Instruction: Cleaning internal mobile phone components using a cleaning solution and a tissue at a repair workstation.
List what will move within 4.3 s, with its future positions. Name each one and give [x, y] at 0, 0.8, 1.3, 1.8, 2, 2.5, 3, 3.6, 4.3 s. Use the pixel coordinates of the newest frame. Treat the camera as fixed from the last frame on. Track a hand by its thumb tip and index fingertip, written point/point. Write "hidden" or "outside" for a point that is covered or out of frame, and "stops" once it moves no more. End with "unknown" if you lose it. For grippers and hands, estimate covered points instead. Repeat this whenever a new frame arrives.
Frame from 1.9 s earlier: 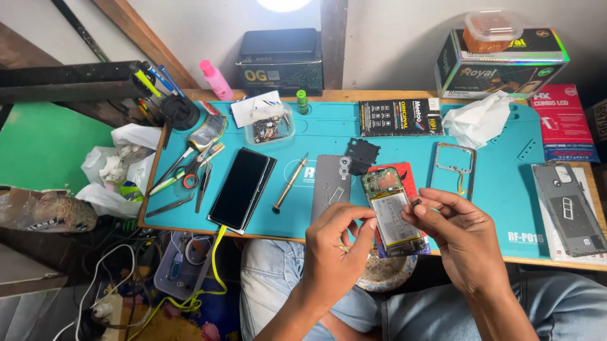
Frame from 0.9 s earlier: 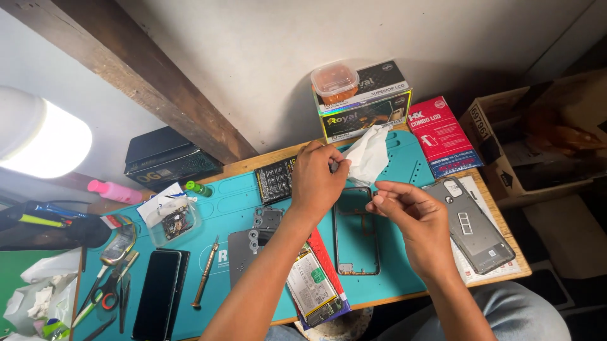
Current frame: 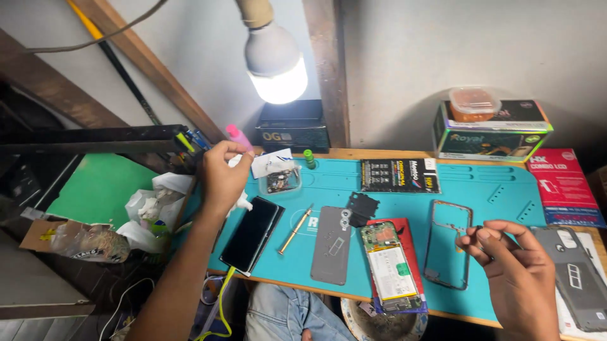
white tissue: [239, 194] [283, 194] [300, 275] [360, 323] [355, 301] [311, 272] [338, 296] [349, 315] [360, 335]
pink plastic bottle: [242, 142] [332, 199] [404, 290] [407, 284] [408, 284] [406, 282] [462, 289] [512, 304] [533, 313]
pink bottle cap: [232, 131] [301, 183] [351, 232] [391, 271] [393, 269] [352, 275] [377, 329] [389, 310] [380, 338]
tiny black phone component: [479, 228] [427, 235] [393, 240] [397, 241] [398, 241] [402, 242] [459, 242] [505, 252] [524, 259]
left hand: [249, 157]/[243, 154] [311, 192]/[307, 174] [400, 296]/[373, 286] outside/[415, 279] [376, 300]/[373, 290] [331, 265]/[326, 272] [346, 297]/[346, 284] [382, 317]/[383, 304] outside/[376, 324]
right hand: [491, 236]/[488, 226] [407, 214]/[389, 205] [404, 253]/[405, 233] [412, 254]/[409, 233] [409, 250]/[414, 236] [411, 248]/[416, 235] [464, 254]/[467, 232] [514, 267]/[514, 238] [536, 276]/[535, 248]

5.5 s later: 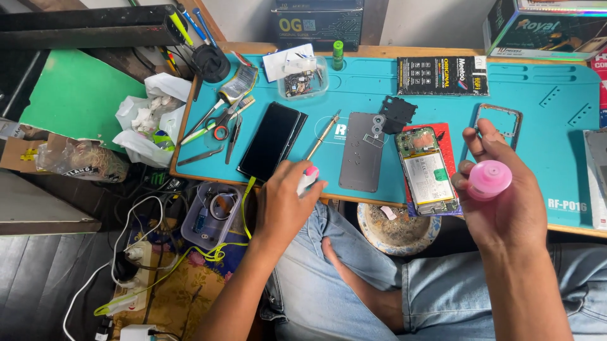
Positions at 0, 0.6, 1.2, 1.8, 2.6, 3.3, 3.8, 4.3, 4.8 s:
white tissue: [305, 184] [316, 218] [309, 183] [356, 234] [404, 233] [412, 213] [414, 210] [410, 225] [362, 208]
pink plastic bottle: [488, 181] [494, 181] [487, 184] [464, 189] [448, 195] [439, 198] [439, 196] [445, 192] [372, 162]
pink bottle cap: [311, 170] [326, 204] [318, 174] stops
tiny black phone component: [478, 132] [484, 134] [476, 135] [458, 142] hidden hidden hidden hidden hidden
left hand: [320, 184]/[310, 166] [325, 209]/[316, 192] [320, 183]/[315, 167] [346, 206]/[360, 199] [413, 208]/[420, 194] [422, 201]/[424, 192] [426, 206]/[429, 188] [435, 205]/[430, 184] [340, 166]/[359, 157]
right hand: [493, 137]/[484, 122] [499, 137]/[490, 119] [491, 141]/[481, 124] [472, 150]/[460, 131] [459, 158]/[445, 138] [454, 158]/[443, 138] [458, 159]/[449, 139] [469, 157]/[462, 136] [547, 159]/[488, 135]

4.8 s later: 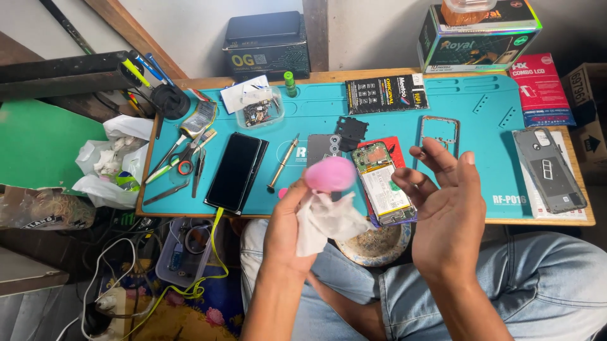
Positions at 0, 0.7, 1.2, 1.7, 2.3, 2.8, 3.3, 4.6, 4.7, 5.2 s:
white tissue: [327, 220] [265, 125] [277, 147] [329, 215] [331, 198] [290, 192] [346, 195] [341, 224] [340, 226] [314, 263]
pink plastic bottle: [330, 175] [279, 128] [277, 123] stops
tiny black phone component: hidden hidden [386, 163] [353, 172] [350, 176] [352, 173] [354, 177] [356, 196] [356, 196] [365, 187]
left hand: [302, 182]/[319, 171] [274, 118]/[270, 114] [264, 127]/[264, 115] [324, 189]/[330, 174] [339, 188]/[341, 176] [343, 189]/[346, 171] [349, 191]/[350, 177] [345, 213]/[344, 198] [346, 213]/[349, 200] [323, 204]/[330, 195]
right hand: [471, 160]/[426, 142] [429, 169]/[427, 153] [387, 174]/[390, 159] [357, 183]/[354, 173] [353, 187]/[352, 182] [352, 185]/[349, 179] [355, 188]/[361, 179] [365, 208]/[359, 200] [364, 207]/[361, 197] [369, 198]/[366, 190]

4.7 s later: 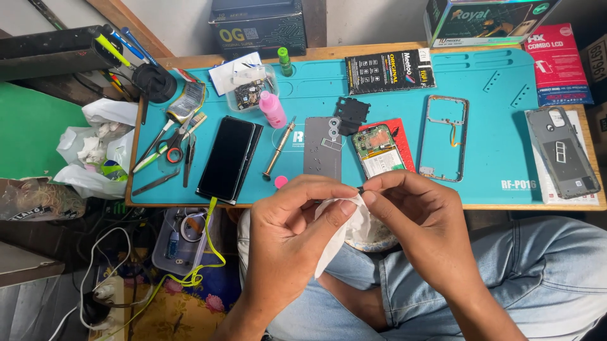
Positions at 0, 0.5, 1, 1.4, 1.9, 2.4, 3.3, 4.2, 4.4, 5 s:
white tissue: [343, 227] [316, 269] [346, 200] [356, 166] [370, 155] [380, 155] [368, 179] [353, 162] [368, 174] [374, 186]
tiny black phone component: [360, 190] [371, 181] [363, 160] [366, 131] [372, 122] [379, 121] [380, 123] [390, 139] stops
left hand: [350, 213]/[354, 199] [324, 202]/[332, 193] [350, 174]/[355, 163] [354, 141]/[355, 132] [369, 132]/[369, 123] [378, 131]/[378, 123] [365, 143]/[365, 139] [367, 149]/[370, 148] [366, 144]/[377, 144] [365, 141]/[370, 160]
right hand: [370, 203]/[366, 192] [375, 193]/[372, 185] [368, 174]/[367, 165] [375, 143]/[372, 134] [378, 132]/[372, 125] [387, 135]/[382, 125] [383, 142]/[388, 123] [398, 147]/[386, 142] stops

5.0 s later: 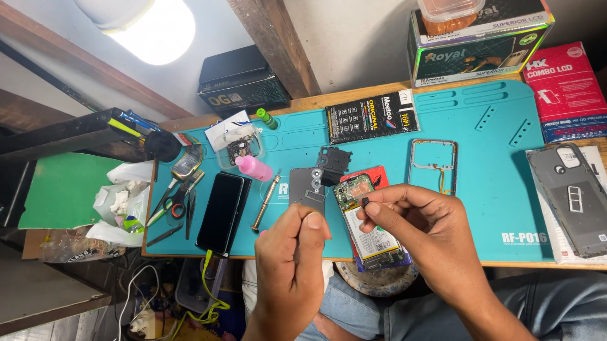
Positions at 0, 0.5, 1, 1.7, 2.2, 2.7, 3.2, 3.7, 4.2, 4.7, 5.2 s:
white tissue: [326, 271] [331, 233] [342, 232] [335, 232] [337, 226] [316, 242] [314, 242] [314, 244] [314, 236] [322, 211] [342, 207]
tiny black phone component: [365, 202] [365, 199] [361, 202] [355, 209] [354, 210] [359, 221] [356, 223] [359, 215] [357, 201] [358, 187] [362, 184]
left hand: [318, 222]/[326, 239] [347, 225]/[345, 209] [356, 224]/[353, 204] [351, 225]/[348, 207] [347, 221]/[348, 205] [354, 231]/[353, 224] [348, 229]/[349, 226] [344, 231]/[349, 203] [339, 219]/[339, 215] [345, 196]/[346, 194] [356, 204]/[352, 188]
right hand: [372, 214]/[364, 203] [370, 217]/[368, 203] [368, 218]/[366, 205] [364, 228]/[366, 211] [364, 231]/[359, 208] [366, 235]/[356, 229] [366, 235]/[356, 231] [369, 225]/[359, 222] [365, 212]/[358, 204] [365, 199]/[359, 189] [368, 196]/[366, 185]

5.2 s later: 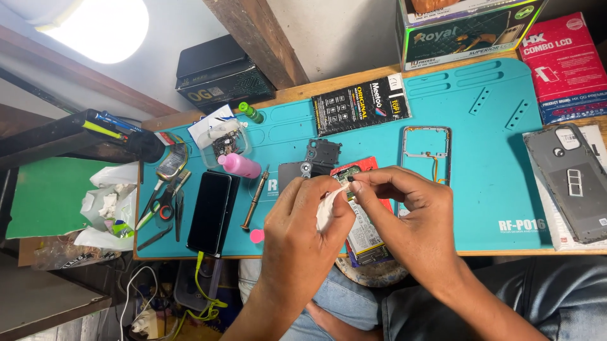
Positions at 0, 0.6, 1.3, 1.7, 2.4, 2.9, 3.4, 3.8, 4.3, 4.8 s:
white tissue: [328, 206] [331, 206] [322, 211] [317, 209] [304, 231] [307, 231] [331, 225] stops
tiny black phone component: [350, 179] [349, 182] [343, 189] [338, 197] [347, 205] [351, 199] [348, 197] [347, 198] [348, 202] [346, 203]
left hand: [344, 202]/[338, 185] [345, 201]/[338, 185] [336, 203]/[334, 192] [332, 203]/[332, 192] [333, 211]/[332, 211] [331, 216]/[325, 195] [343, 219]/[341, 202] [343, 218]/[341, 201] [347, 219]/[342, 204] [342, 217]/[340, 205]
right hand: [357, 191]/[355, 180] [356, 196]/[354, 183] [354, 207]/[351, 186] [346, 219]/[347, 208] [360, 214]/[349, 206] [360, 212]/[351, 202] [357, 214]/[354, 199] [359, 217]/[356, 197] [357, 223]/[355, 201] [356, 224]/[354, 202]

